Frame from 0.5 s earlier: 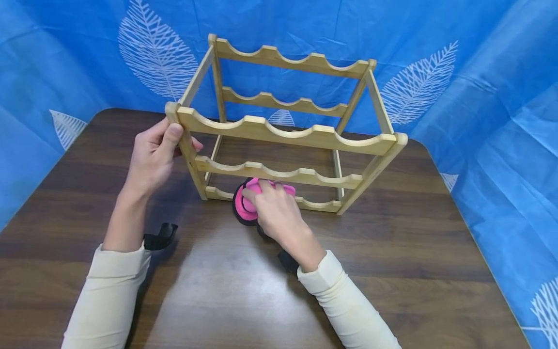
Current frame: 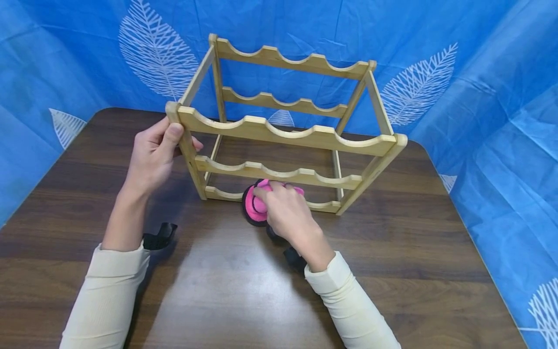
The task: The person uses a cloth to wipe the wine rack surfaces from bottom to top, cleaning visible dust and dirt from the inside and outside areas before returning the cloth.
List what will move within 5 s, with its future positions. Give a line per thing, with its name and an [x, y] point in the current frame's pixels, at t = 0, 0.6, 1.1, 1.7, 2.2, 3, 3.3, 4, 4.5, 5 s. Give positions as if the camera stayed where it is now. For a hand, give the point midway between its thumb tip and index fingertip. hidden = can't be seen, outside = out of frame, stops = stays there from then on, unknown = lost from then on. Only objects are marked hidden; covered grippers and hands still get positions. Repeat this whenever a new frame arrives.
pink cloth with black trim: [266, 202] [288, 203] [297, 206] [308, 208] [302, 205] [292, 203] [283, 204] [401, 146] [396, 155] [388, 158]
right hand: [267, 200] [289, 202] [301, 203] [316, 204] [310, 202] [294, 202] [280, 205] [408, 150] [403, 149] [401, 138]

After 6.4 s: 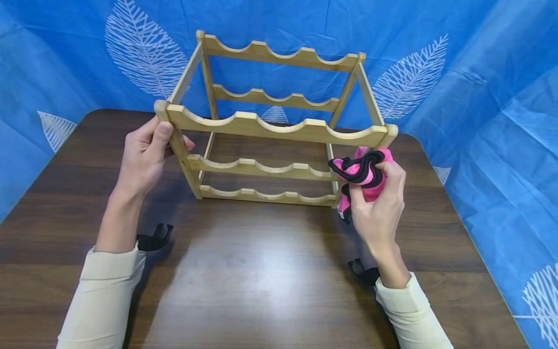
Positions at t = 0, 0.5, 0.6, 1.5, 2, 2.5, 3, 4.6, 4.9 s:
pink cloth with black trim: [362, 177] [361, 180] [361, 180] [394, 163] [394, 155] [368, 175] [363, 183] [378, 178] [378, 177]
left hand: [180, 122] [179, 122] [179, 122] [180, 121] [179, 120] [180, 120] [179, 121] [206, 135] [262, 150]
right hand: [368, 169] [370, 174] [372, 176] [409, 165] [403, 160] [380, 168] [371, 179] [390, 171] [388, 170]

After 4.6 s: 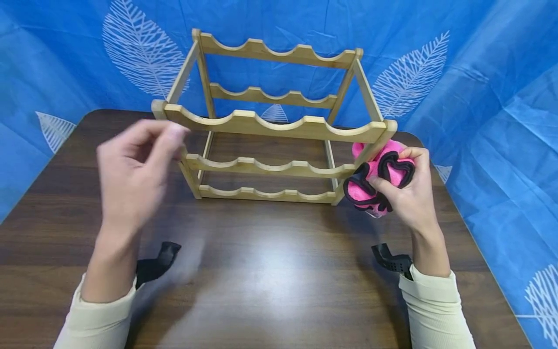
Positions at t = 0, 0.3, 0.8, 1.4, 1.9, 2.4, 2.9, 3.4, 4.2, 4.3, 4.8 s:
wooden wine rack: [272, 125] [272, 125] [272, 126] [284, 139] [292, 143] [293, 143] [292, 144] [293, 144] [289, 137] stops
pink cloth with black trim: [378, 177] [378, 176] [388, 172] [427, 154] [464, 150] [440, 154] [412, 160] [405, 165] [394, 163] [394, 163] [386, 164]
left hand: [203, 135] [260, 149] [255, 123] [237, 121] [232, 97] [233, 91] [223, 108] [253, 169] [246, 150] [246, 149] [240, 145]
right hand: [390, 170] [388, 169] [396, 165] [442, 154] [479, 158] unknown

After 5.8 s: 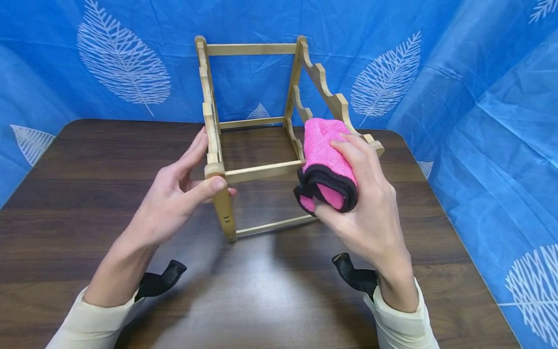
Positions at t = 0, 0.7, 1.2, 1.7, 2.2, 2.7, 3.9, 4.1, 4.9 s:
pink cloth with black trim: [328, 167] [291, 172] [288, 173] [273, 175] [253, 180] [275, 174] [370, 151] [390, 146] [361, 171]
left hand: [221, 150] [221, 150] [222, 150] [222, 151] [222, 151] [222, 150] [199, 140] [193, 138] [189, 138]
right hand: [321, 171] [285, 186] [279, 181] [258, 199] [236, 209] [263, 197] unknown

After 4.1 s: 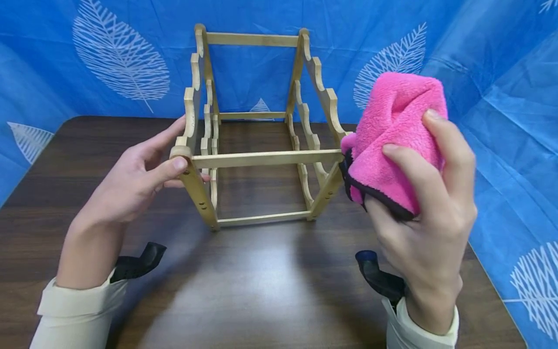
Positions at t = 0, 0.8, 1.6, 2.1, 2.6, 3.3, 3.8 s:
pink cloth with black trim: [396, 143] [366, 169] [366, 174] [421, 155] [370, 171] [345, 200] [336, 210]
right hand: [384, 169] [350, 185] [350, 190] [395, 170] [360, 188] [336, 210] [331, 220]

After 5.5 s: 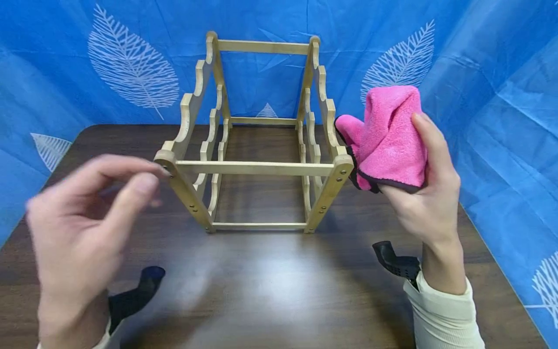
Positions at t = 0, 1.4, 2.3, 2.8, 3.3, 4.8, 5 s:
wooden wine rack: [260, 137] [268, 141] [278, 148] [284, 154] [281, 154] [277, 147] [273, 144]
pink cloth with black trim: [385, 139] [397, 136] [439, 126] [445, 127] [441, 129] [413, 128] [413, 129]
left hand: [175, 187] [210, 153] [187, 145] [183, 137] [176, 136] [216, 177] [203, 168]
right hand: [401, 144] [406, 142] [447, 131] [450, 126] [444, 129] [411, 132] [414, 132]

